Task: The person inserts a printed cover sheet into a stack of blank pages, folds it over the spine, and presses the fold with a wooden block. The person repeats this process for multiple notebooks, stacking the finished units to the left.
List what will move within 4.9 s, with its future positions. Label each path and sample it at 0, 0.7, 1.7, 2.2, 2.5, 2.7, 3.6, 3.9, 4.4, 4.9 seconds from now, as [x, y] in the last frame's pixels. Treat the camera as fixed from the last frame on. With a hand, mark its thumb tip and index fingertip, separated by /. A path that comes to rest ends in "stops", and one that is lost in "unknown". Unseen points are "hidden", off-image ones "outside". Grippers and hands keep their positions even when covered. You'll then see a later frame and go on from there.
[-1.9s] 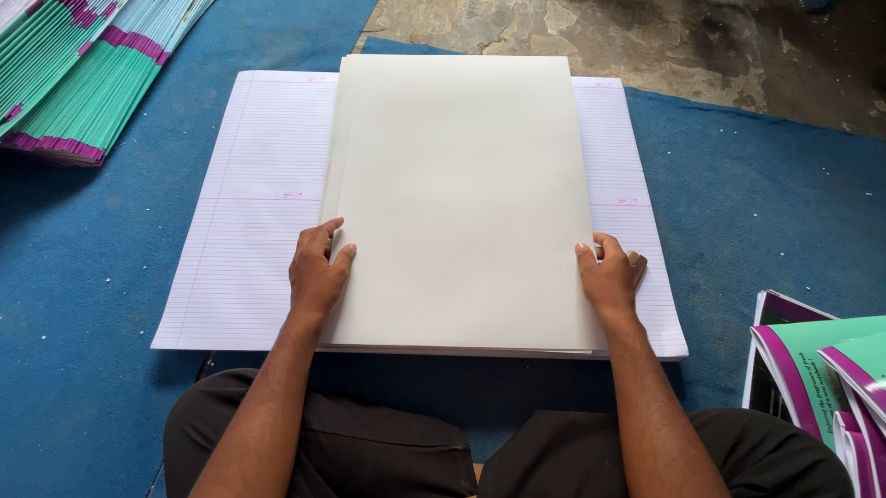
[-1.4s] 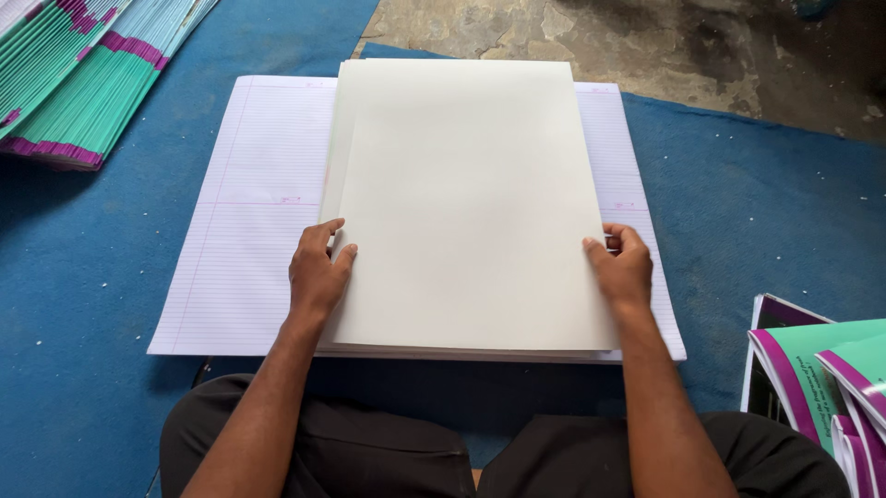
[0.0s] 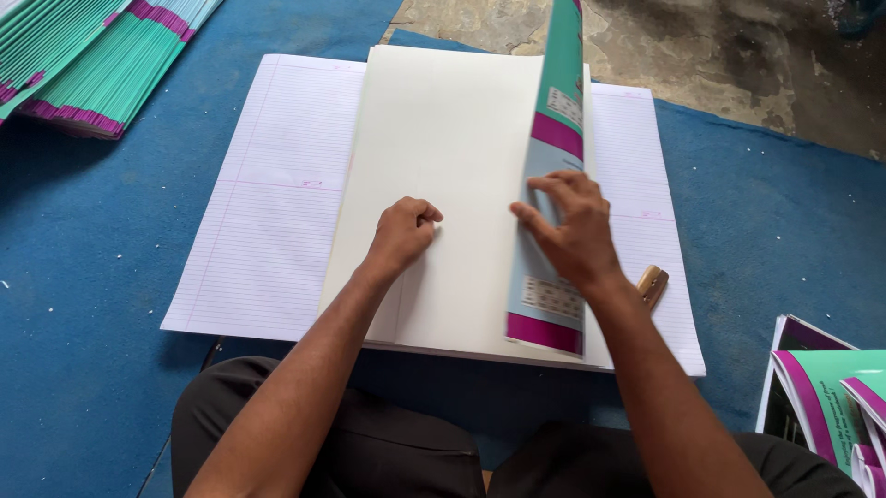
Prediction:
printed notebook cover with pages: [533, 201] [487, 185] [479, 183] [478, 186] [478, 187] [478, 182] stops
brown wooden block: [649, 289] [649, 289] [649, 289] [649, 289] [649, 289] [649, 289] [649, 289] [649, 289] [630, 322] [635, 310]
left hand: [426, 223]/[437, 220] [440, 206]/[436, 217] [421, 219]/[406, 210] [407, 213]/[405, 209] [410, 202]/[418, 187] [434, 216]/[436, 215] [466, 271]/[462, 203] stops
right hand: [513, 211]/[531, 190] [450, 219]/[448, 218] [480, 198]/[511, 155] [477, 203]/[508, 160] [476, 204]/[506, 162] [474, 204]/[505, 165] [552, 206]/[558, 205] [635, 281]/[619, 261] [659, 304]/[635, 294] [623, 298]/[674, 295]

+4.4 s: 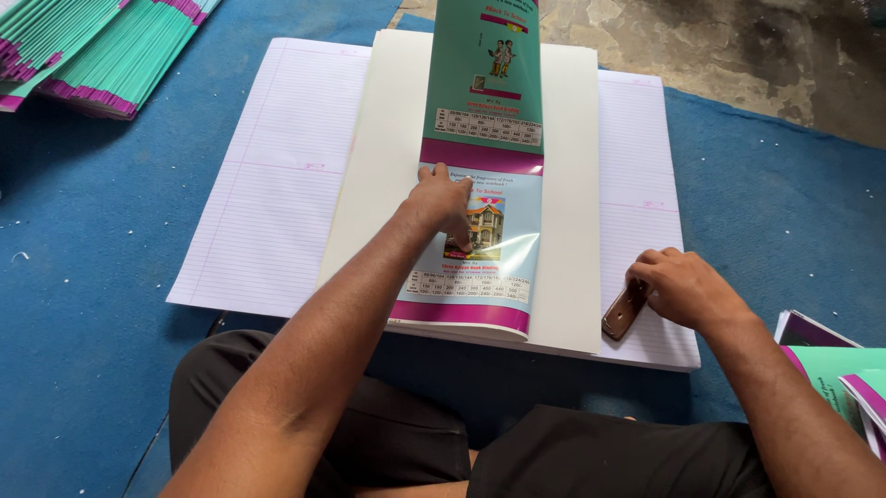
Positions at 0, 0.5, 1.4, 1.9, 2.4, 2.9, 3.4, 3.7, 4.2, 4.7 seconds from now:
brown wooden block: [627, 307] [631, 295] [516, 222] [513, 132] [517, 74] [524, 37] [529, 21] [528, 23] [526, 66] [520, 132]
left hand: [464, 255]/[465, 185] [464, 256]/[464, 186] [465, 256]/[465, 183] [462, 257]/[461, 184] [462, 255]/[460, 177] [460, 251]/[460, 177] [454, 240]/[456, 176] [455, 242]/[456, 178] [462, 254]/[458, 177] [460, 259]/[457, 180]
right hand: [656, 289]/[633, 280] [621, 284]/[673, 282] [538, 239]/[520, 215] [541, 161]/[530, 137] [543, 112]/[539, 89] [545, 76]/[548, 50] [547, 60]/[553, 47] [545, 64]/[551, 45] [541, 116]/[539, 93] [534, 172]/[526, 149]

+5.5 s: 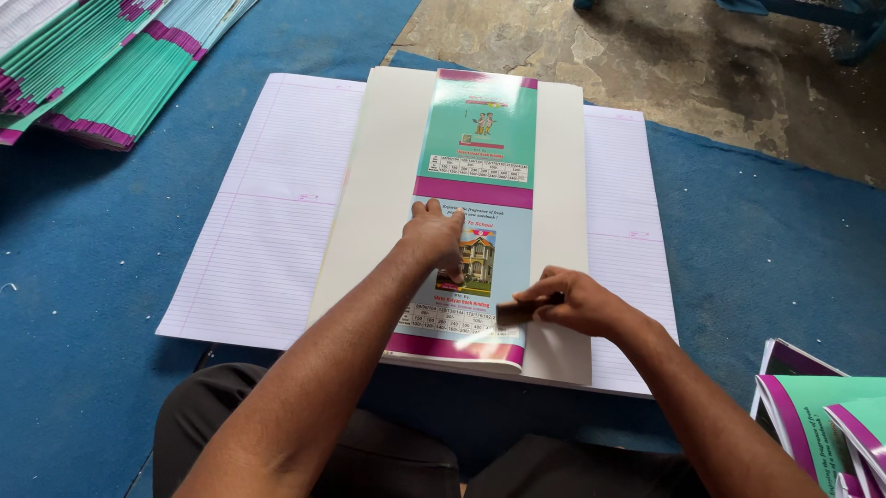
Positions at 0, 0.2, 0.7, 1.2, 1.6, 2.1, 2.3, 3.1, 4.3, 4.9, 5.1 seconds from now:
printed notebook cover with pages: [473, 208] [474, 208] [473, 208] [468, 209] [465, 209] [436, 195] [426, 187] [340, 180] [265, 187] [273, 190] [273, 190]
brown wooden block: [523, 311] [526, 337] [536, 356] [628, 303] [632, 325] [611, 315] stops
left hand: [461, 288]/[456, 213] [457, 288]/[456, 213] [458, 287]/[455, 212] [516, 262]/[498, 212] [517, 279]/[504, 222] [490, 243]/[469, 215] [470, 225]/[456, 228] [315, 129]/[307, 126] [205, 221]/[180, 196] [274, 217]/[258, 196] [358, 230]/[333, 201]
right hand: [534, 317]/[515, 302] [538, 341]/[516, 326] [545, 359]/[522, 343] [612, 287]/[616, 274] [620, 307]/[635, 292] [571, 273]/[589, 263] [560, 281]/[586, 271] [559, 281]/[587, 273] [563, 277]/[590, 260] [572, 276]/[593, 264] [567, 277]/[605, 254]

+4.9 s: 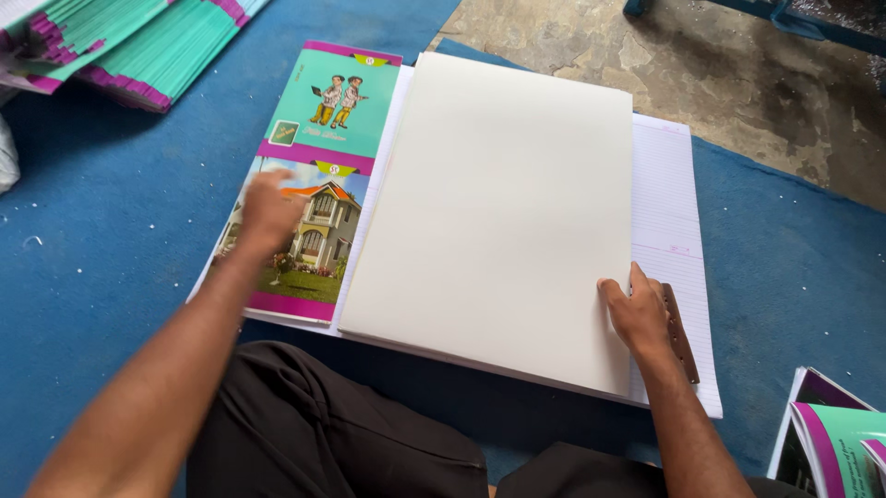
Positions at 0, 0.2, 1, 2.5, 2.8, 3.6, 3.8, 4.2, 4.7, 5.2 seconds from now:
printed notebook cover with pages: [501, 212] [502, 213] [513, 209] [505, 216] [503, 217] [501, 207] [498, 202] [526, 205] [549, 233] [563, 213]
left hand: [307, 198]/[292, 175] [390, 218]/[366, 187] [395, 213]/[365, 189] [376, 277]/[375, 266] [375, 278]/[365, 256] [374, 262]/[369, 246] [372, 262]/[370, 247] [386, 251]/[383, 235] [417, 265]/[403, 257] [423, 254]/[442, 229]
right hand: [604, 283]/[624, 273] [599, 284]/[638, 264] [614, 271]/[628, 243] [608, 276]/[619, 271] [597, 309]/[604, 310] [595, 310]/[610, 327] [601, 296]/[604, 320] [634, 303]/[653, 282] [679, 263]/[675, 261] [561, 237]/[576, 228]

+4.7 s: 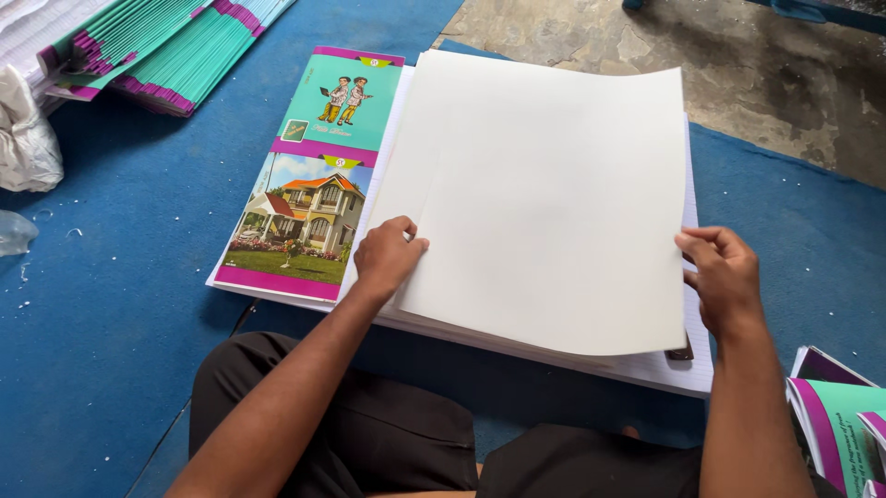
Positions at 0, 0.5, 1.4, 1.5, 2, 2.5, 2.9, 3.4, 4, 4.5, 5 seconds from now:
printed notebook cover with pages: [551, 208] [566, 189] [507, 153] [511, 155] [509, 166] [506, 171] stops
brown wooden block: [680, 349] [680, 349] [680, 349] [680, 349] [680, 349] [680, 349] [680, 349] [680, 349] [675, 326] [671, 310] [604, 216]
left hand: [424, 244]/[412, 236] [431, 234]/[449, 210] [459, 196]/[450, 203] [458, 196]/[442, 210] [444, 208]/[426, 194] [429, 202]/[429, 196] [446, 205]/[451, 201] [474, 248]/[468, 205] [472, 248]/[491, 188] [470, 251]/[490, 189] [469, 251]/[488, 195]
right hand: [681, 232]/[679, 231] [560, 209]/[577, 201] [515, 167]/[549, 127] [517, 170]/[555, 131] [504, 185]/[539, 148] [497, 188]/[531, 153] [491, 192]/[527, 157] [491, 191]/[525, 162] [595, 223]/[600, 211] [660, 305]/[689, 282] [615, 231]/[611, 215]

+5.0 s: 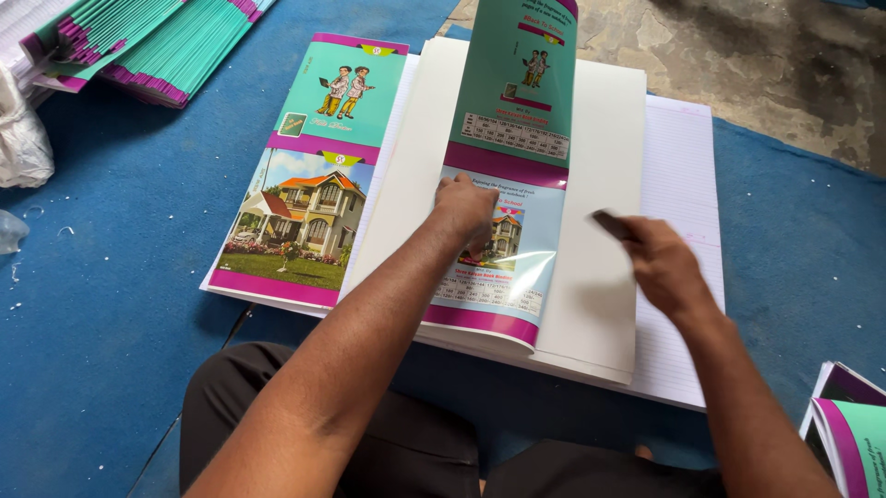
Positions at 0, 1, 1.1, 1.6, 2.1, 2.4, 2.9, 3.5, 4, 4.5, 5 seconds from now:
brown wooden block: [619, 230] [553, 119] [558, 107] [577, 61] [581, 54] [572, 76] [551, 139] [541, 265] [539, 328] [557, 319] [675, 311]
left hand: [474, 260]/[493, 200] [473, 248]/[492, 188] [474, 248]/[493, 188] [486, 233]/[494, 190] [487, 241]/[492, 189] [486, 239]/[495, 190] [472, 246]/[489, 192] [475, 262]/[488, 190] [471, 259]/[490, 187] [498, 244]/[496, 220] [532, 258]/[520, 199]
right hand: [627, 239]/[623, 222] [573, 141]/[563, 115] [575, 129]/[570, 104] [584, 83]/[589, 61] [586, 78]/[591, 59] [579, 102]/[584, 80] [561, 159]/[557, 136] [554, 276]/[535, 254] [553, 335]/[527, 315] [571, 326]/[545, 304] [672, 296]/[677, 278]

